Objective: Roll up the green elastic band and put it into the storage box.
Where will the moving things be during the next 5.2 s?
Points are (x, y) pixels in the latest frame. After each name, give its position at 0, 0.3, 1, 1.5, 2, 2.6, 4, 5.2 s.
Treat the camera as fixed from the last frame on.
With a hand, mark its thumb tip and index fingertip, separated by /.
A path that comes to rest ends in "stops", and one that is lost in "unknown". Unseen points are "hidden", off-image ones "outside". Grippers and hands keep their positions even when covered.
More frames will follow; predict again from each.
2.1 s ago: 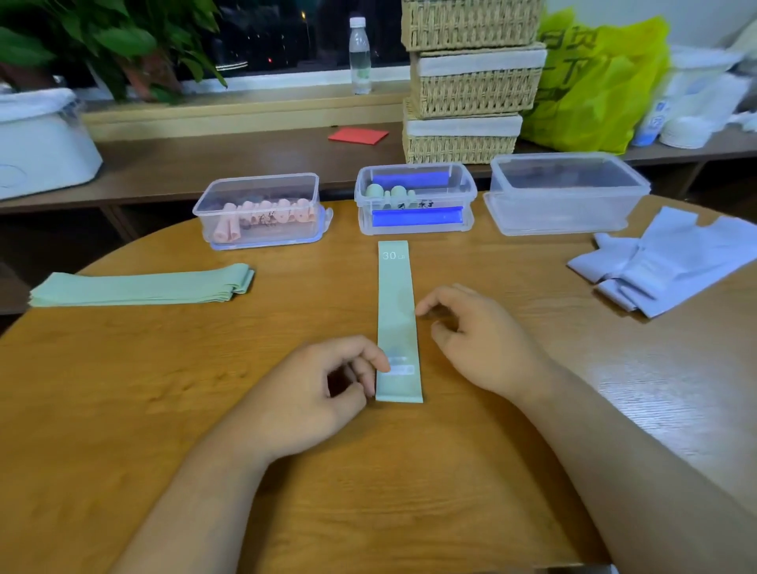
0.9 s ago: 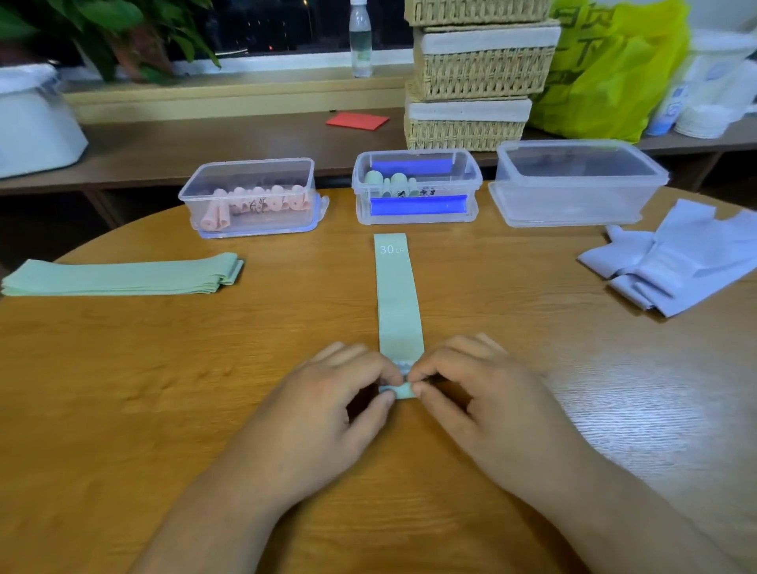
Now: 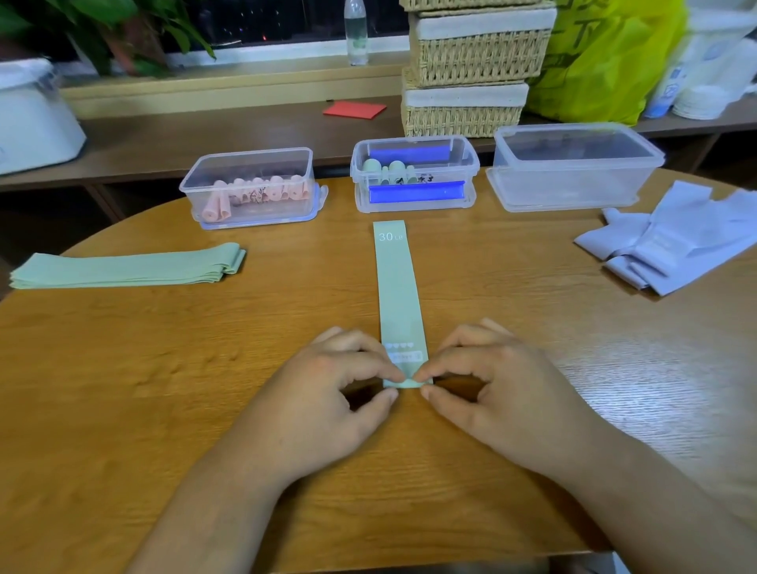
green elastic band: (400, 303) (400, 303) (397, 294) (397, 289) (396, 280) (400, 301) (400, 299) (417, 318)
left hand: (394, 391)/(404, 374) (396, 385)/(403, 371) (401, 375)/(399, 327) (393, 370)/(408, 330) (392, 362)/(385, 295) (382, 356)/(377, 292) (389, 365)/(402, 317) (386, 367)/(403, 324)
right hand: (426, 393)/(415, 379) (429, 383)/(413, 373) (445, 374)/(409, 353) (438, 360)/(406, 328) (427, 343)/(404, 315) (425, 352)/(411, 331) (446, 351)/(417, 331) (442, 366)/(426, 343)

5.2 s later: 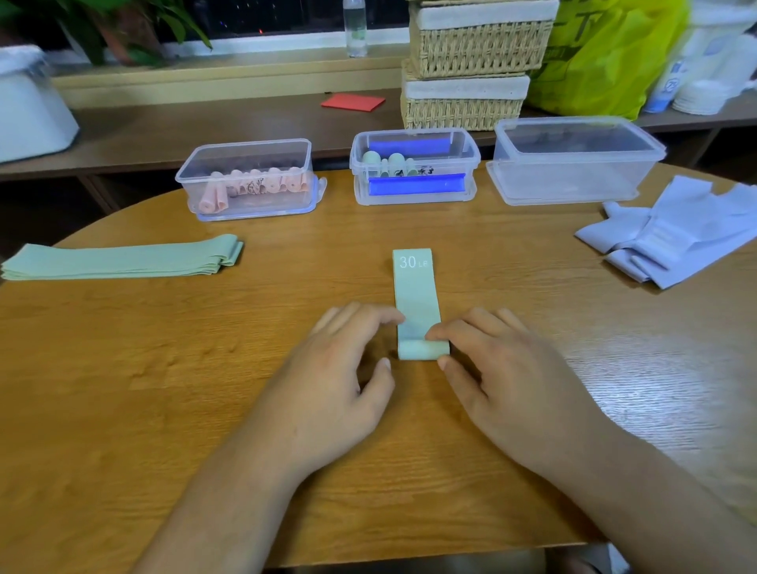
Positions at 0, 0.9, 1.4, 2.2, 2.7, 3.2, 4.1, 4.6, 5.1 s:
green elastic band: (418, 310) (415, 293) (418, 312) (420, 306) (420, 297) (421, 335) (421, 316) (427, 305) (410, 338)
left hand: (387, 359)/(405, 316) (396, 357)/(400, 286) (389, 357)/(395, 291) (383, 359)/(407, 305) (387, 354)/(397, 291) (379, 356)/(404, 312) (387, 360)/(401, 296) (378, 340)/(385, 281) (436, 374)/(414, 292)
right hand: (443, 358)/(427, 335) (446, 340)/(422, 309) (435, 349)/(422, 328) (458, 350)/(430, 328) (437, 324)/(425, 294) (438, 363)/(427, 341) (435, 345)/(423, 312) (452, 304)/(445, 286) (427, 345)/(397, 329)

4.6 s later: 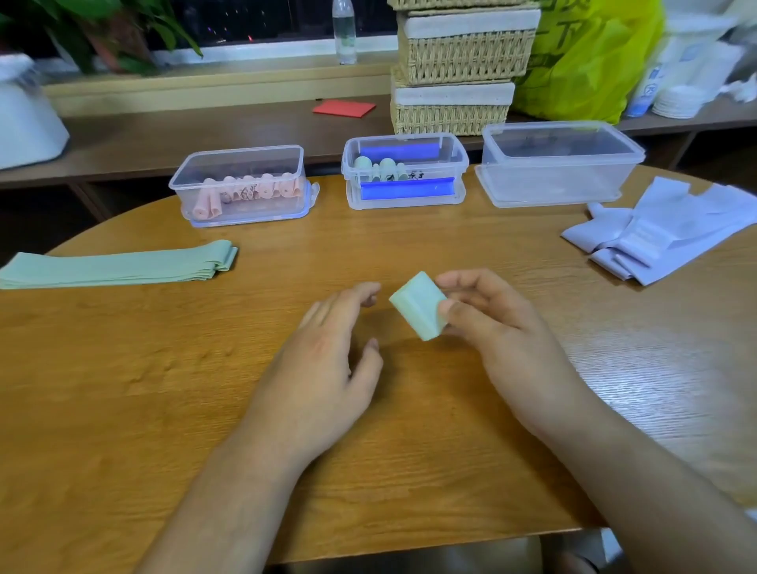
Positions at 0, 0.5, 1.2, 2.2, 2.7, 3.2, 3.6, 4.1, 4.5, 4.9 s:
green elastic band: (420, 305) (404, 337) (409, 336) (441, 243) (416, 114) (412, 161) stops
left hand: (373, 340)/(378, 283) (430, 371)/(407, 292) (425, 375)/(405, 304) (379, 337)/(368, 254) (335, 264)/(321, 219) (336, 265)/(323, 220) (342, 272)/(331, 226) (347, 276)/(338, 228) (325, 282)/(318, 241) (225, 301)/(214, 280)
right hand: (444, 304)/(436, 287) (421, 343)/(391, 329) (412, 345)/(407, 331) (442, 249)/(442, 233) (417, 115)/(434, 113) (424, 156)/(427, 152) (412, 166)/(430, 158) (426, 161)/(432, 161) (366, 145)/(358, 148) (245, 242)/(235, 238)

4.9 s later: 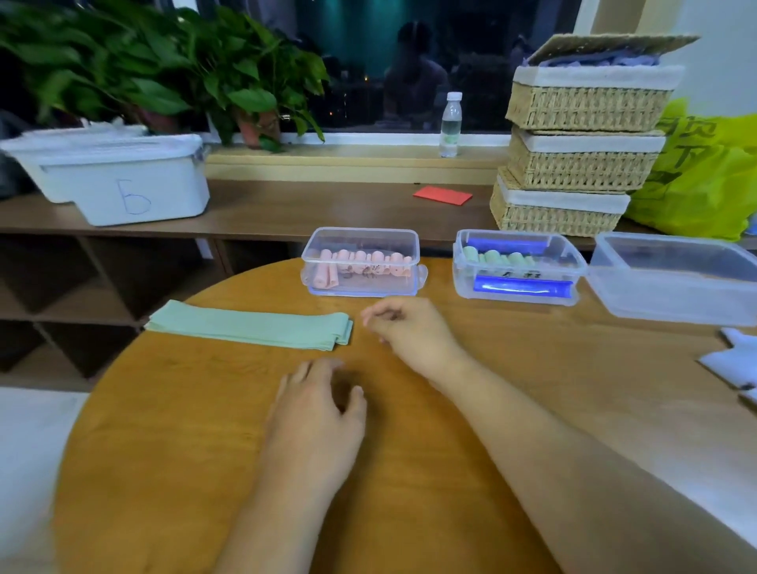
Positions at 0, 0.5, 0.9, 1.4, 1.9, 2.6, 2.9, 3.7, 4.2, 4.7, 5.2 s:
green elastic band: (248, 325) (248, 325) (313, 337) (486, 415) (438, 409) (549, 392) (532, 408) (517, 412) (547, 436) (539, 433) (537, 424)
left hand: (356, 383)/(344, 359) (363, 367)/(349, 342) (382, 366)/(370, 340) (515, 442)/(509, 380) (529, 428)/(533, 412) (461, 404)/(464, 397) (434, 378)/(425, 352) (486, 420)/(485, 390) (522, 496)/(522, 464) (526, 496)/(524, 462) (547, 524)/(565, 491)
right hand: (371, 322)/(362, 317) (341, 338)/(332, 307) (409, 362)/(395, 335) (580, 452)/(553, 403) (582, 426)/(588, 391) (656, 381)/(639, 376) (649, 416)/(637, 378) (590, 483)/(568, 473) outside/(582, 520) (597, 568)/(569, 516) (591, 523)/(579, 510)

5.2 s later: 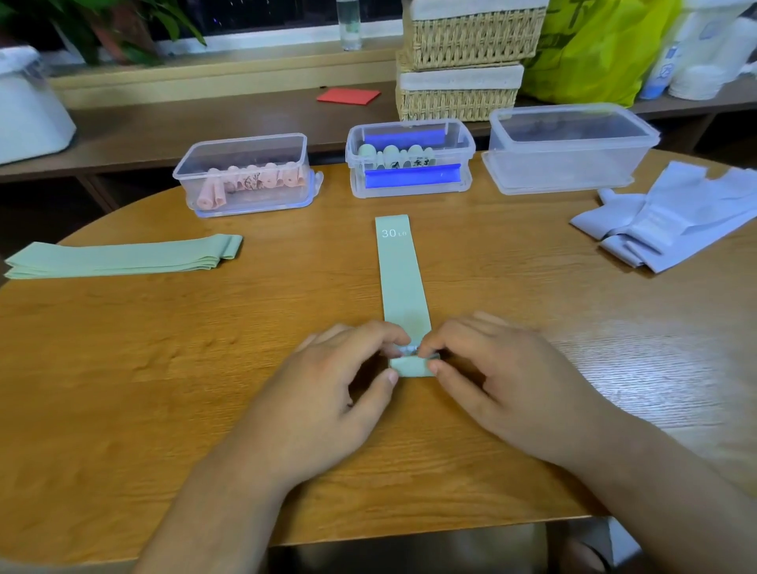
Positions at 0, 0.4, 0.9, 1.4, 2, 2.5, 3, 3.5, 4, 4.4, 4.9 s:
green elastic band: (402, 296) (404, 302) (404, 303) (404, 301) (403, 304) (403, 297) (403, 295) (400, 288) (399, 282) (409, 288) (408, 281)
left hand: (394, 373)/(409, 342) (399, 391)/(409, 376) (405, 395)/(410, 383) (410, 390)/(409, 360) (406, 397)/(416, 383) (402, 380)/(409, 355) (401, 370)/(411, 329) (397, 367)/(406, 324) (398, 362)/(406, 317) (398, 364)/(407, 324) (402, 360)/(410, 313)
right hand: (434, 364)/(425, 357) (433, 390)/(432, 387) (433, 395)/(434, 392) (431, 379)/(423, 376) (431, 388)/(427, 383) (434, 370)/(419, 364) (435, 373)/(416, 364) (435, 352)/(414, 333) (432, 347)/(417, 324) (431, 351)/(418, 339) (435, 334)/(418, 312)

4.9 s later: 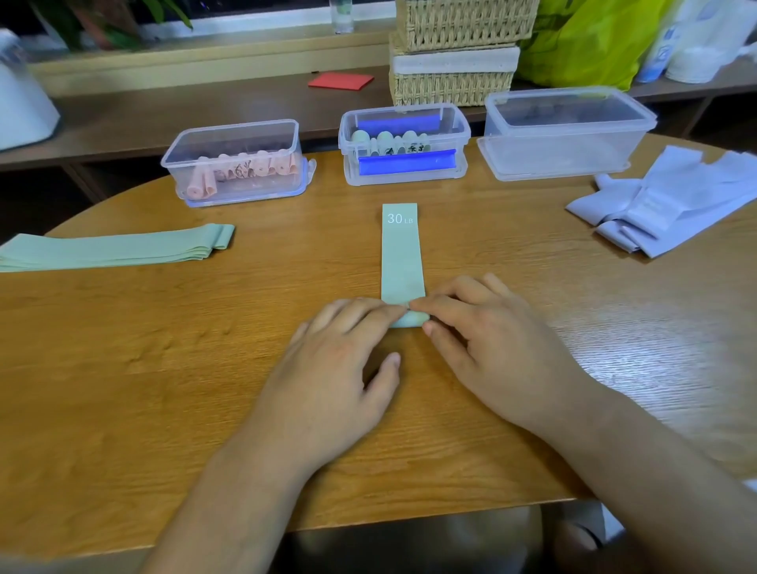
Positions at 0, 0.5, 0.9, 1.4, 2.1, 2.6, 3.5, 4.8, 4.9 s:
green elastic band: (403, 269) (401, 262) (402, 288) (400, 280) (400, 296) (399, 289) (407, 305) stops
left hand: (398, 347)/(405, 301) (398, 342)/(383, 269) (395, 352)/(407, 331) (393, 345)/(406, 292) (383, 349)/(401, 324) (386, 344)/(398, 296) (384, 353)/(405, 333) (384, 348)/(406, 314) (384, 346)/(407, 306)
right hand: (431, 322)/(414, 299) (424, 313)/(410, 295) (431, 343)/(416, 325) (436, 336)/(422, 316) (432, 345)/(425, 327) (440, 330)/(422, 317) (427, 342)/(416, 321) (430, 326)/(421, 308) (435, 328)/(422, 313)

